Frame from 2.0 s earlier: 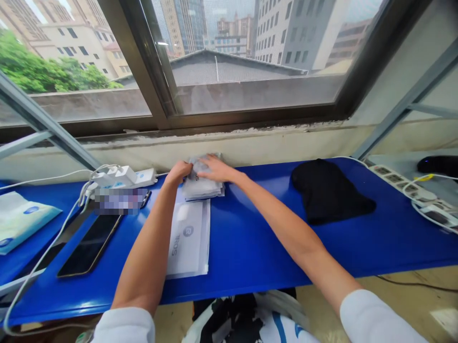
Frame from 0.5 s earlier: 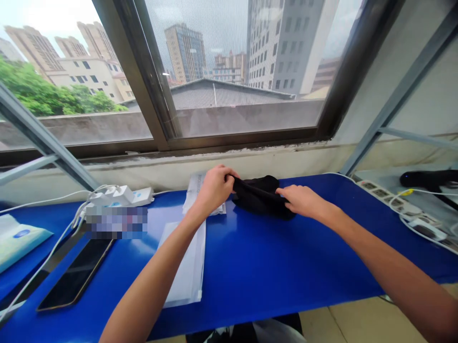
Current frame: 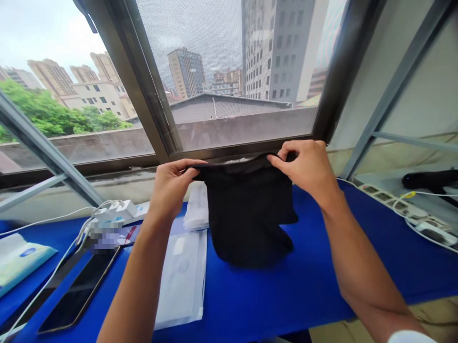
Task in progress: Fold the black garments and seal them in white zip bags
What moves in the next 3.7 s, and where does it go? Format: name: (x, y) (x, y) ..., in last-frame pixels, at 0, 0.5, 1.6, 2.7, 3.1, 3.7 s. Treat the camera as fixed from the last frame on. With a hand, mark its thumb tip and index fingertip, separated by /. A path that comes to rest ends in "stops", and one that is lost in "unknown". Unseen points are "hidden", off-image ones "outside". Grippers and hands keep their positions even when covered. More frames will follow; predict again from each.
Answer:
black garment: (247, 210) (255, 197) (251, 204) (267, 253) (267, 253) (272, 244)
left hand: (204, 170)/(207, 163) (215, 186)/(211, 187) (212, 169)/(210, 168) (193, 203)/(190, 204) (189, 199)/(187, 198) (237, 241)/(238, 239)
right hand: (274, 156)/(283, 162) (278, 158)/(270, 135) (287, 152)/(282, 150) (205, 208)/(209, 202) (212, 200)/(212, 196) (258, 195)/(253, 197)

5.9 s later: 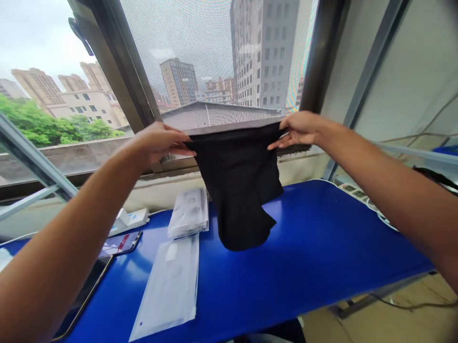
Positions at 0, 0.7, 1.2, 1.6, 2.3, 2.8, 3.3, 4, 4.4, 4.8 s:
black garment: (242, 181) (254, 251) (254, 251) (262, 252) (259, 247) (256, 242) (249, 218) (258, 230) (264, 241) (250, 235)
left hand: (192, 139)/(192, 143) (217, 281)/(222, 273) (240, 239)/(238, 226) (228, 218)/(226, 209) (224, 245)/(230, 239) (222, 223)/(228, 220) (222, 235)/(229, 235) (242, 255)/(250, 243) (248, 263)/(253, 260) (240, 258)/(242, 249)
right hand: (278, 130)/(270, 130) (292, 246)/(282, 237) (251, 241)/(243, 223) (249, 214)/(246, 194) (277, 225)/(269, 229) (266, 206)/(266, 206) (280, 215)/(272, 216) (294, 255)/(278, 253) (264, 268)/(256, 245) (236, 228)/(233, 223)

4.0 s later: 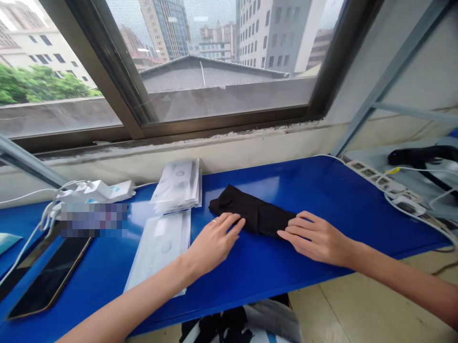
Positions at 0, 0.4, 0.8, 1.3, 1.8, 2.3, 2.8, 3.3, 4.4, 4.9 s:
black garment: (258, 213) (268, 233) (248, 223) (239, 227) (239, 238) (245, 243) hidden (215, 223) (244, 250) (241, 241)
white zip bag: (160, 251) (160, 251) (160, 251) (160, 251) (160, 251) (160, 251) (160, 251) (160, 251) (203, 252) (213, 260)
left hand: (235, 234)/(244, 221) (241, 242)/(247, 239) (233, 237)/(235, 227) (218, 228)/(227, 218) (220, 224)/(231, 222) (230, 215)/(236, 217) (212, 190)/(215, 186) (200, 206)/(193, 207) (229, 278)/(234, 231) (186, 251)/(177, 231)
right hand: (293, 236)/(276, 234) (262, 257)/(253, 228) (229, 206)/(227, 201) (232, 203)/(226, 199) (243, 251)/(229, 227) (227, 229)/(223, 187) (221, 190)/(223, 190) (232, 201)/(234, 203) (237, 236)/(239, 231) (241, 249)/(240, 203)

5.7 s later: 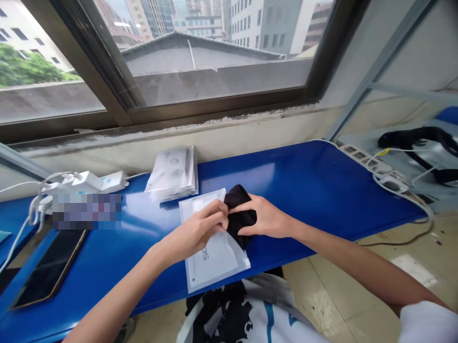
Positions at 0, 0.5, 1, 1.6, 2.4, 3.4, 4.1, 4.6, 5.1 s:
black garment: (240, 215) (240, 214) (235, 209) (234, 223) (190, 188) (213, 172) (210, 146) (171, 164) hidden
white zip bag: (212, 242) (214, 242) (214, 229) (216, 238) (182, 194) (213, 173) (213, 147) (170, 165) (173, 175)
left hand: (217, 223)/(224, 233) (212, 225)/(214, 216) (221, 237)/(205, 215) (220, 238)/(212, 225) (179, 195)/(171, 182) (208, 134)/(209, 134) (171, 128)/(177, 132) unknown
right hand: (238, 234)/(225, 215) (228, 247)/(219, 217) (220, 233)/(208, 214) (228, 244)/(206, 234) (219, 193)/(214, 168) (211, 138)/(215, 146) (252, 111)/(252, 121) (181, 147)/(182, 128) (154, 172)/(157, 156)

